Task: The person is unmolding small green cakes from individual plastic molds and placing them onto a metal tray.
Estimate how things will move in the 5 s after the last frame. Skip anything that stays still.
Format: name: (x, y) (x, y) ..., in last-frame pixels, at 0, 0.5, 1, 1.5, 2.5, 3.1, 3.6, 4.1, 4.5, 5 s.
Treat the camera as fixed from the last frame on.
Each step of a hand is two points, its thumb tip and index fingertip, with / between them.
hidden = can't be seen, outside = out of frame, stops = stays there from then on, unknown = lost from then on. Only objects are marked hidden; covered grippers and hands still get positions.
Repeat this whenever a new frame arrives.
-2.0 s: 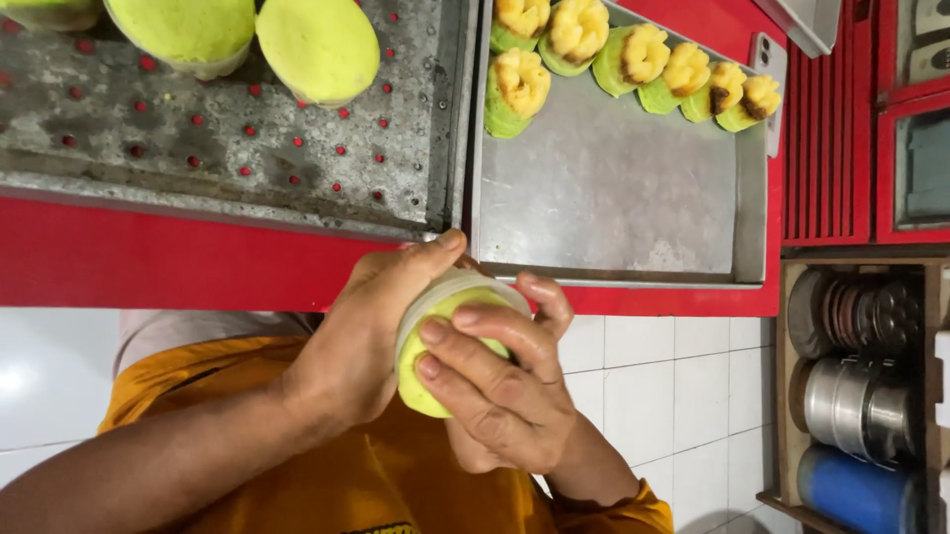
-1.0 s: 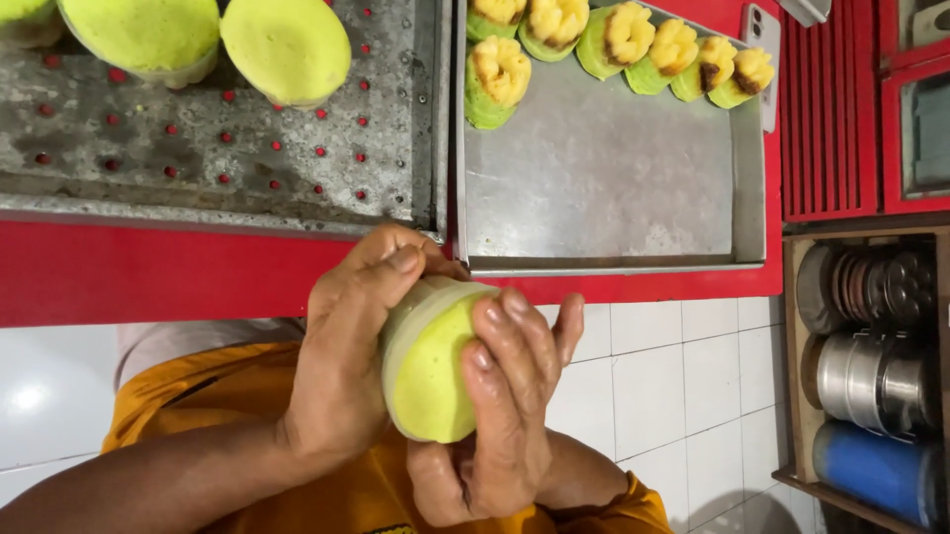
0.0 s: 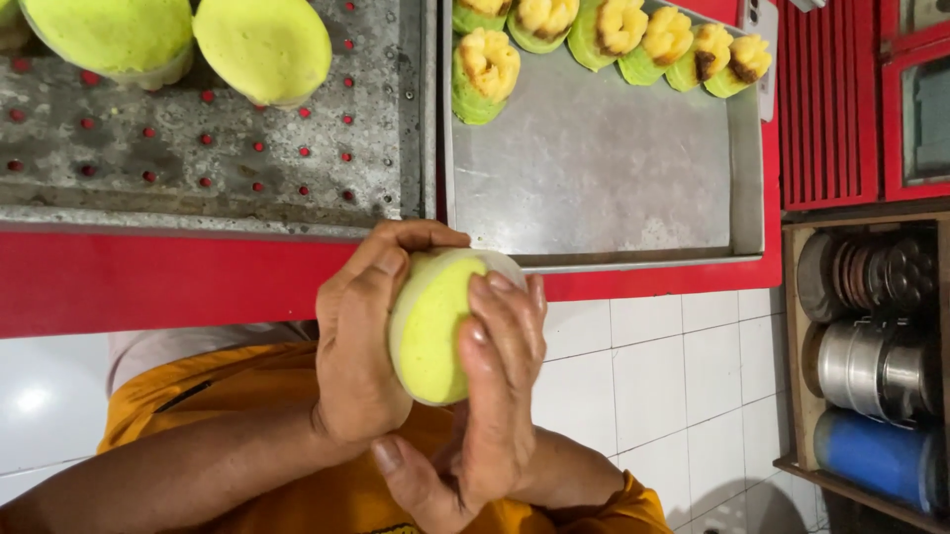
green cake with yellow flower top: (445, 329) (501, 321) (605, 135) (559, 94) (559, 96) (558, 94) (569, 90) (559, 75) (551, 83) (551, 83)
clear plastic mold: (451, 311) (498, 308) (609, 137) (559, 94) (559, 96) (560, 93) (573, 88) (578, 70) (661, 91) (699, 29)
left hand: (388, 260)/(454, 253) (465, 229)/(507, 220) (462, 260)/(475, 255) (467, 247)/(467, 256) (464, 244)/(473, 253) (470, 246)/(473, 250) (471, 251)/(471, 247) (471, 251)/(473, 249) (467, 248)/(471, 251) (497, 238)/(488, 245)
right hand: (397, 443)/(476, 331) (558, 269)/(483, 223) (653, 132)/(643, 104) (571, 102)/(596, 56) (589, 110)/(597, 43) (548, 115)/(573, 42) (547, 116)/(581, 54) (566, 93)/(607, 40) (666, 93)/(688, 60) (763, 24)/outside

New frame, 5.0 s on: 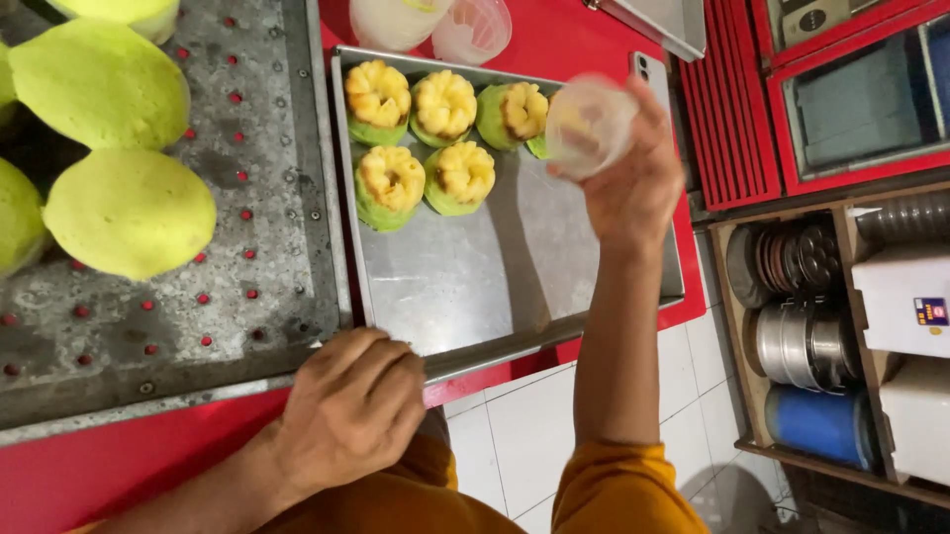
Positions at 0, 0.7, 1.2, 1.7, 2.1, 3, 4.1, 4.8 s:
clear plastic mold: (589, 128) outside (486, 15) stops
green cake with yellow flower top: (129, 212) (129, 212) (129, 212) (129, 212) (130, 218) (130, 281) (251, 529) (283, 513)
clear plastic mold: hidden hidden hidden hidden (143, 231) (129, 293) (234, 512) (257, 504)
left hand: (417, 371)/(411, 374) (434, 354)/(429, 359) (440, 351)/(436, 354) (417, 368)/(418, 366) (272, 482)/(277, 465) outside/(50, 353) (244, 390)/(207, 460) (226, 420)/(302, 389)
right hand: (643, 127)/(625, 84) outside (504, 16)/outside (369, 75)/outside (129, 299)/(156, 141) (120, 341)/(112, 203) outside outside/(307, 512)

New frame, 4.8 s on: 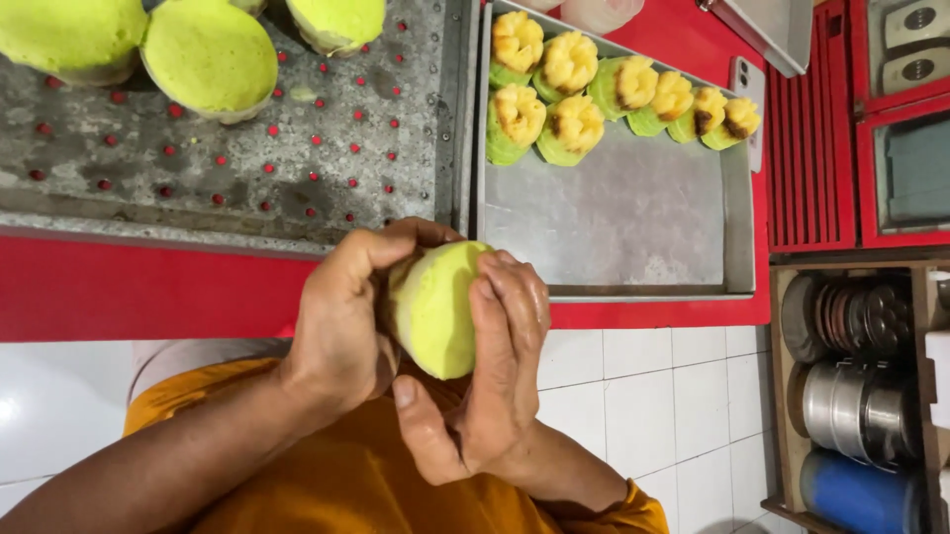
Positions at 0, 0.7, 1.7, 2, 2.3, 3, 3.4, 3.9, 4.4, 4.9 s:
green cake with yellow flower top: (447, 309) (443, 311) (442, 305) (442, 315) (445, 304) (445, 291) (424, 304) (541, 292) (650, 154) (634, 143)
clear plastic mold: (423, 303) (433, 305) (437, 289) (435, 295) (443, 294) (448, 276) (424, 281) (535, 280) (652, 155) (636, 145)
left hand: (400, 243)/(452, 240) (423, 230)/(466, 257) (402, 222)/(457, 247) (412, 224)/(454, 249) (425, 218)/(447, 236) (414, 220)/(456, 227) (403, 224)/(441, 230) (515, 202)/(516, 196) (556, 291)/(552, 283) (552, 283)/(540, 286)
right hand: (415, 387)/(483, 291) (451, 360)/(428, 318) (413, 384)/(445, 290) (427, 391)/(423, 320) (453, 398)/(504, 323) (406, 389)/(456, 288) (502, 356)/(515, 282) (589, 259)/(518, 211) (636, 162)/(671, 137) (615, 156)/(663, 119)

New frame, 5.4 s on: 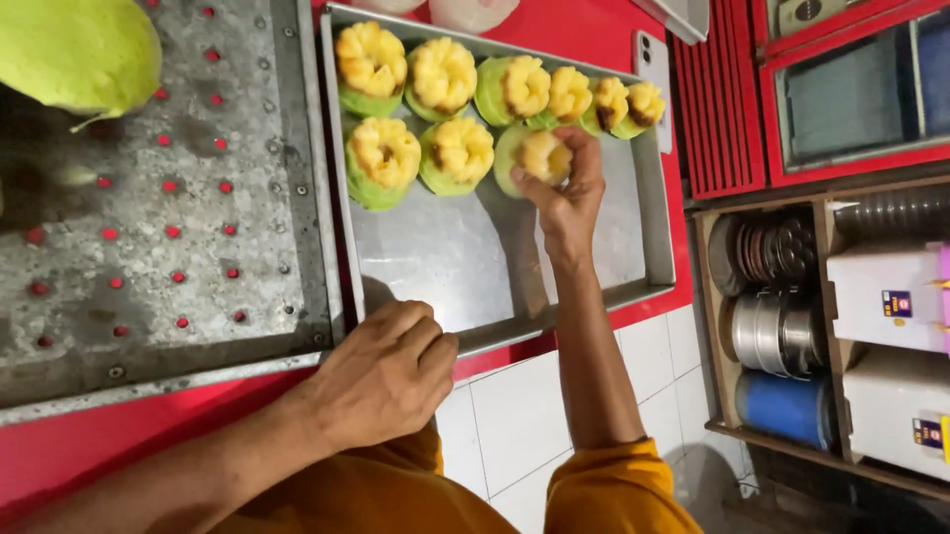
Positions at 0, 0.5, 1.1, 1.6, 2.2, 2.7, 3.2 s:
clear plastic mold: (536, 160) (541, 160) (534, 163) (558, 168) (545, 145) (492, 320) (484, 329)
left hand: (451, 353)/(435, 358) (455, 355)/(438, 358) (452, 355)/(437, 356) (500, 339)/(490, 336) (494, 337)/(479, 327) (489, 257)/(509, 270) (488, 289)/(501, 292)
right hand: (518, 168)/(559, 134) (513, 172)/(551, 138) (523, 162)/(563, 136) (600, 161)/(591, 145) (545, 148)/(578, 117) (532, 329)/(539, 227) (487, 185)/(541, 130)

